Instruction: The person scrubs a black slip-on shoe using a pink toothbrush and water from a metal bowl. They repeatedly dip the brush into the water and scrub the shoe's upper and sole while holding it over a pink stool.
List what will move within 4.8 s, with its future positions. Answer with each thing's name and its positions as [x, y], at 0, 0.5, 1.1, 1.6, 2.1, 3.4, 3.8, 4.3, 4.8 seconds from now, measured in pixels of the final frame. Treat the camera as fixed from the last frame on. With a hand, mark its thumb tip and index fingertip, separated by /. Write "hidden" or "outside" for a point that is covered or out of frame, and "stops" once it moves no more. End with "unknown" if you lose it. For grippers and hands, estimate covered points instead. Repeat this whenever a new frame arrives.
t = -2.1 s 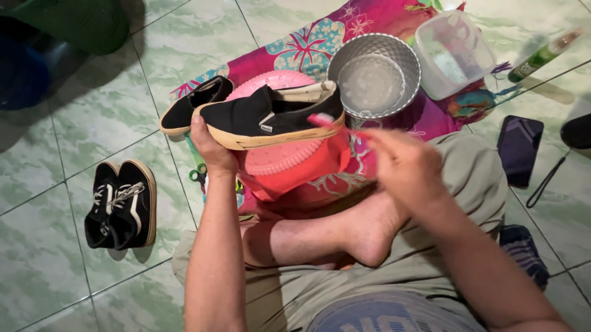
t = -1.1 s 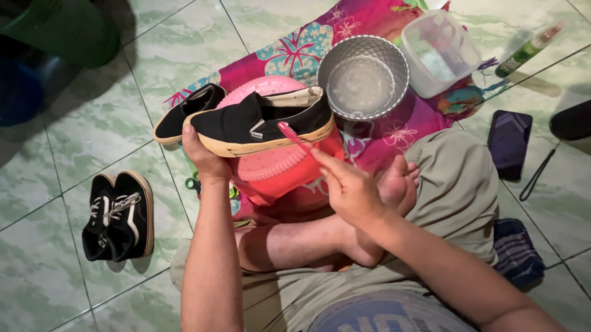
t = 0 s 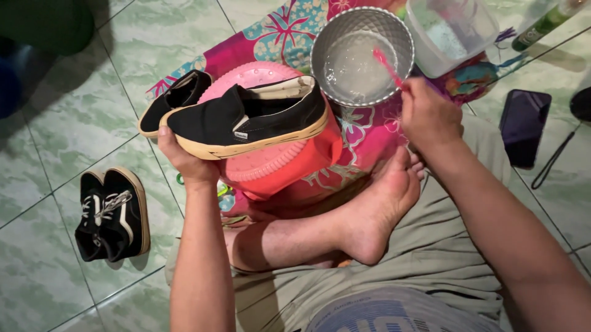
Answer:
pink toothbrush: [392, 74] [397, 77] [398, 70] [322, 124] [326, 123] [326, 105] [318, 124] [309, 126] [298, 134]
right hand: [405, 94]/[405, 86] [407, 96]/[407, 87] [409, 96]/[408, 76] [337, 142]/[331, 129] [341, 138]/[334, 125] [345, 122]/[338, 112] [332, 139]/[327, 127] [334, 150]/[318, 137] [329, 159]/[307, 147]

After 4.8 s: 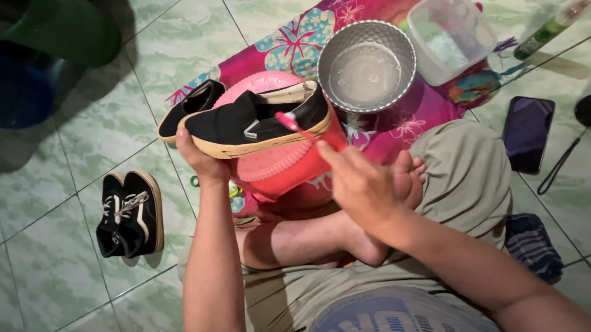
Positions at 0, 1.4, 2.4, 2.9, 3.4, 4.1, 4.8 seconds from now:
pink toothbrush: [307, 136] [300, 137] [282, 140] [312, 136] [313, 128] [318, 133] [271, 149]
right hand: [337, 160]/[316, 148] [348, 152]/[310, 138] [316, 145]/[292, 140] [356, 139]/[325, 135] [360, 129]/[325, 122] [358, 137]/[334, 129] [308, 167]/[284, 150]

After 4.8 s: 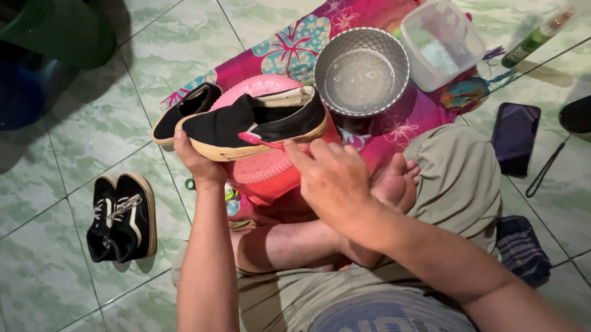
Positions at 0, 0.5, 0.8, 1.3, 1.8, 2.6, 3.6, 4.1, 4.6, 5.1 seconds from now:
black slip-on shoe: [251, 125] [251, 125] [253, 132] [250, 149] [250, 148] [246, 141] [250, 141] [245, 138] [245, 126] [250, 124]
pink toothbrush: [274, 146] [312, 129] [352, 89] [332, 116] [325, 109] [324, 122] [323, 118] [325, 99] [314, 117] [298, 141]
left hand: [176, 127]/[205, 115] [175, 128]/[203, 117] [174, 134]/[201, 121] [169, 145]/[191, 125] [169, 147]/[192, 125] [174, 147]/[192, 116] [172, 137]/[196, 117] [167, 137]/[192, 119] [171, 129]/[192, 121] [175, 131]/[191, 118]
right hand: [311, 164]/[287, 146] [331, 120]/[323, 120] [367, 86]/[361, 85] [341, 107]/[337, 109] [335, 104]/[331, 107] [347, 99]/[343, 114] [332, 108]/[332, 113] [340, 96]/[337, 96] [333, 144]/[319, 123] [318, 169]/[298, 150]

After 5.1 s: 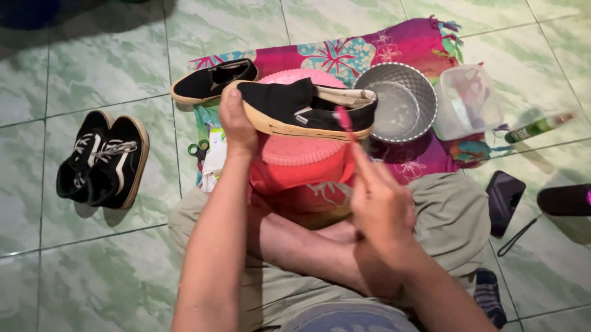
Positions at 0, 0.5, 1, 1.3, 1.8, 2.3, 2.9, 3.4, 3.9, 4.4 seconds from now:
pink toothbrush: [353, 138] [353, 144] [331, 138] [327, 134] [319, 132] [362, 140] [331, 140] [383, 128] [404, 103] [401, 124]
right hand: [360, 170]/[353, 146] [392, 181]/[362, 154] [366, 152]/[339, 138] [358, 147]/[328, 132] [349, 151]/[323, 134] [407, 157]/[373, 139] [358, 177]/[331, 145] [409, 162]/[391, 139] [413, 130]/[407, 110] [405, 131]/[403, 127]

